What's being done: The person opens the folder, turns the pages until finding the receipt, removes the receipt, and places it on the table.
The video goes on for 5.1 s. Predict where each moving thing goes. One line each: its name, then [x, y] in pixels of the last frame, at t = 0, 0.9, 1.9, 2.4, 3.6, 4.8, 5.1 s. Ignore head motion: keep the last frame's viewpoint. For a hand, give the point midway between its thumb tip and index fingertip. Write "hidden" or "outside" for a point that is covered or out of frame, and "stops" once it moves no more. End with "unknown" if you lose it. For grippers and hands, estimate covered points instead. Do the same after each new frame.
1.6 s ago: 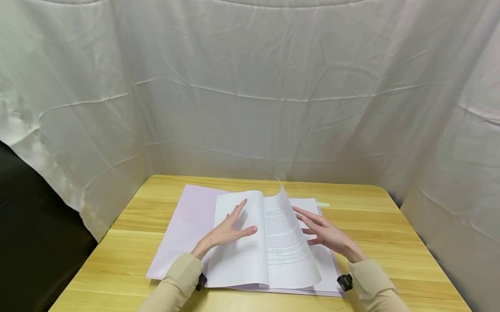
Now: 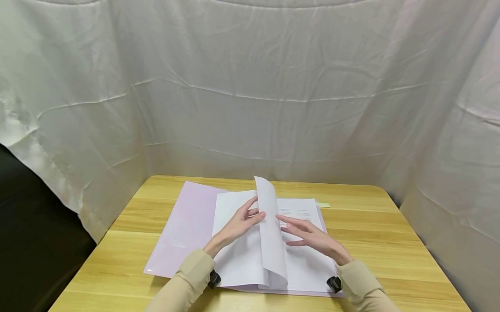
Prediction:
white printed page: [271, 233] [255, 232] [237, 236] stops
left hand: [263, 205] [245, 211] [222, 215] [224, 219] [235, 223] unknown

